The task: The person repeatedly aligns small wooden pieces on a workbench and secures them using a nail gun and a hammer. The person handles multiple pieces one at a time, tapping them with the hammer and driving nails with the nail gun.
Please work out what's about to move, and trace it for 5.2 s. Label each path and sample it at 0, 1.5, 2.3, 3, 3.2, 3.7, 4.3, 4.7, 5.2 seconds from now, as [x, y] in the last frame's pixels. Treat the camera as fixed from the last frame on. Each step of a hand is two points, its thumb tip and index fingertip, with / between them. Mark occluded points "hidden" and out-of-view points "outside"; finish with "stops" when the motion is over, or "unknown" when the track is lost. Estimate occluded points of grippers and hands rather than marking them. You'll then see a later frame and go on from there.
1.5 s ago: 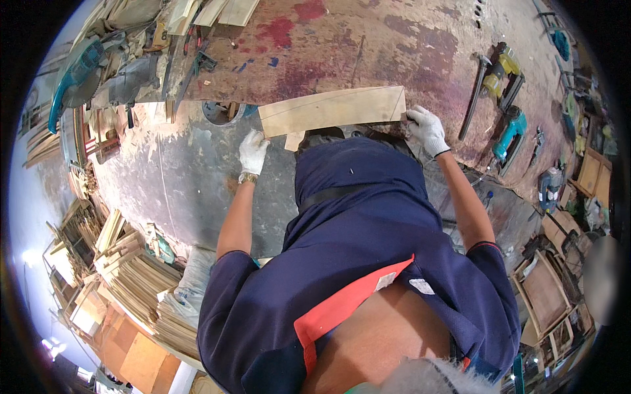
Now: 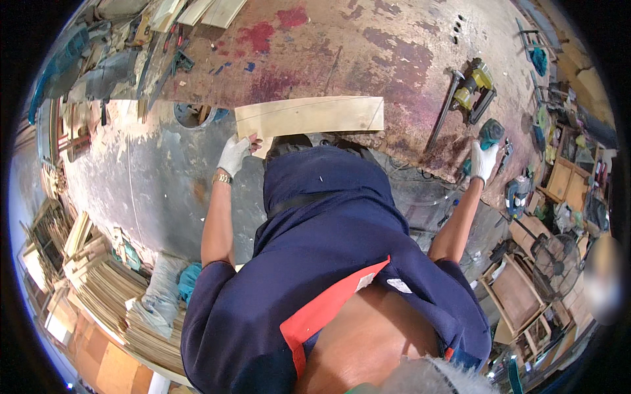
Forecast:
long pale wooden board with pencil line: [311, 114] [313, 109] [332, 117] [326, 59] [332, 56] stops
teal nail gun: [485, 144] [354, 114] [469, 136] [466, 150] stops
dark metal claw hammer: [445, 106] [445, 106] [445, 106] [447, 95] [441, 76] [371, 41] [384, 29] [364, 51] [355, 66]
left hand: [253, 136]/[254, 135] [280, 130]/[270, 132] [268, 110]/[270, 118] [289, 92]/[295, 94] [297, 91]/[301, 93] [294, 86]/[298, 92] [291, 93]/[293, 98] stops
right hand: [477, 140]/[488, 142] [353, 136]/[357, 115] [457, 144]/[474, 136] [430, 116]/[435, 115] [415, 106]/[419, 102] [380, 79]/[382, 60] [387, 74]/[392, 55] [384, 95]/[381, 71] [375, 111]/[367, 87]

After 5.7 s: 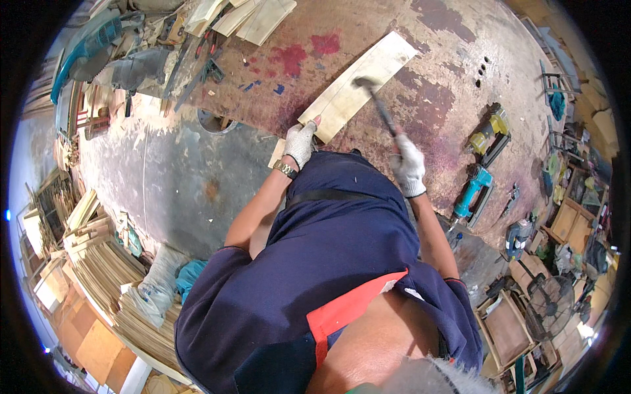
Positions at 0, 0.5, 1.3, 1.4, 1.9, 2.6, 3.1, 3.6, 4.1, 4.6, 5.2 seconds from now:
long pale wooden board with pencil line: [357, 86] [367, 86] [369, 86] [367, 85] [371, 84] [371, 85] [373, 91] [363, 97] [318, 124] [309, 65] [312, 72]
dark metal claw hammer: [381, 108] [448, 113] [397, 101] [396, 93] [379, 103] [363, 115] [441, 120] [435, 123] stops
long pale wooden plank: [204, 12] [204, 12] [204, 12] [204, 12] [204, 12] [204, 12] [204, 12] [204, 12] [204, 12] outside outside
left hand: [317, 117]/[319, 124] [302, 123]/[304, 107] [327, 92]/[315, 76] [325, 93]/[314, 78] [326, 92]/[317, 76] [330, 93]/[319, 77] [347, 129]/[339, 94] [321, 129]/[328, 120] [228, 100]/[223, 92] [232, 10]/[214, 2] [250, 47]/[237, 20]
right hand: [394, 144]/[395, 127] [433, 141]/[441, 134] [404, 128]/[409, 111] [402, 124]/[406, 107] [385, 135]/[385, 116] [374, 142]/[376, 126] [411, 153]/[433, 146] [354, 148]/[360, 139] [297, 150]/[299, 144] [280, 108]/[286, 105] [304, 100]/[304, 101]

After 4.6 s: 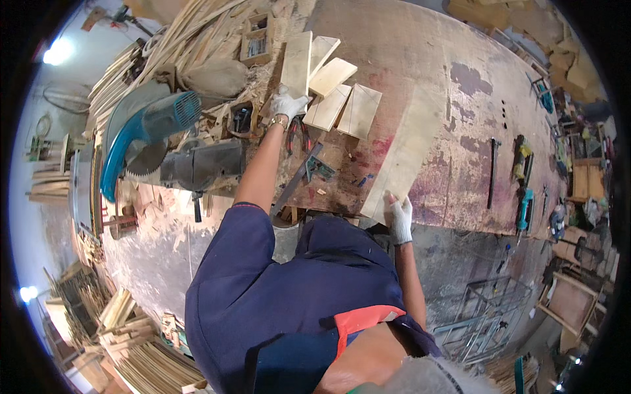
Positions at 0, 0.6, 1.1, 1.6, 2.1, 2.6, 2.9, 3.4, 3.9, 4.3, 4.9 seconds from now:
long pale wooden board with pencil line: [406, 153] [401, 156] [432, 157] [441, 160] [422, 143] [429, 153] [428, 155] [421, 147] [427, 150] [428, 151] [428, 157]
long pale wooden plank: [296, 64] [301, 80] [311, 72] [421, 141] [412, 141] [418, 151] [418, 150] [412, 143] [416, 147] [417, 147] [421, 153]
long pale wooden plank: [317, 56] [317, 56] [317, 56] [317, 56] [303, 70] [386, 121] [407, 152] [401, 143] [406, 148] stops
short pale wooden block: [332, 77] [332, 77] [332, 77] [332, 77] [332, 77] [332, 77] [332, 77] [320, 71] [329, 105] [336, 94] [372, 119]
short wooden block with pencil line: [359, 111] [359, 111] [359, 111] [359, 111] [359, 111] [359, 111] [359, 111] [359, 111] [359, 111] [359, 111] [384, 131]
left hand: [310, 98]/[282, 87] [358, 141]/[332, 111] [322, 105]/[306, 87] [397, 174]/[394, 171] [297, 109]/[279, 92] [367, 156]/[368, 154] [393, 169]/[391, 167] [326, 73]/[324, 73] [333, 106]/[317, 92] [346, 114]/[323, 77] [376, 109]/[365, 110]
right hand: [392, 195]/[391, 191] [402, 184]/[399, 184] [423, 190]/[440, 187] [409, 187]/[432, 192] [402, 189]/[420, 188] [411, 186]/[431, 186] [403, 185]/[427, 190] [403, 186]/[426, 190] [405, 186]/[427, 189] [404, 185]/[424, 189] [399, 184]/[423, 187]

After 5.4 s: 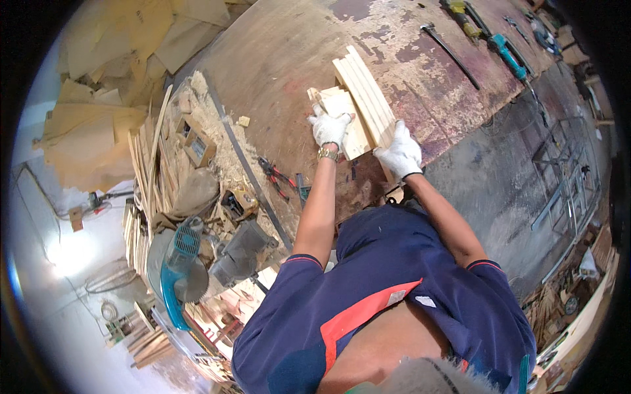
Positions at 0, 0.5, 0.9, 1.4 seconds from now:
long pale wooden board with pencil line: [374, 98] [409, 81] [404, 83] [404, 87]
long pale wooden plank: [364, 103] [401, 87] stops
long pale wooden plank: [356, 107] [397, 90] stops
short pale wooden block: [340, 123] [365, 105] [361, 110] [369, 117]
short wooden block with pencil line: [352, 123] [381, 108] [380, 113] [387, 125]
left hand: [353, 116]/[309, 105] [376, 113]/[341, 90] [372, 117]/[335, 105] [380, 138]/[353, 120]
right hand: [379, 149]/[400, 125] [423, 132]/[438, 106] [421, 136]/[432, 108] [404, 116]/[417, 90]

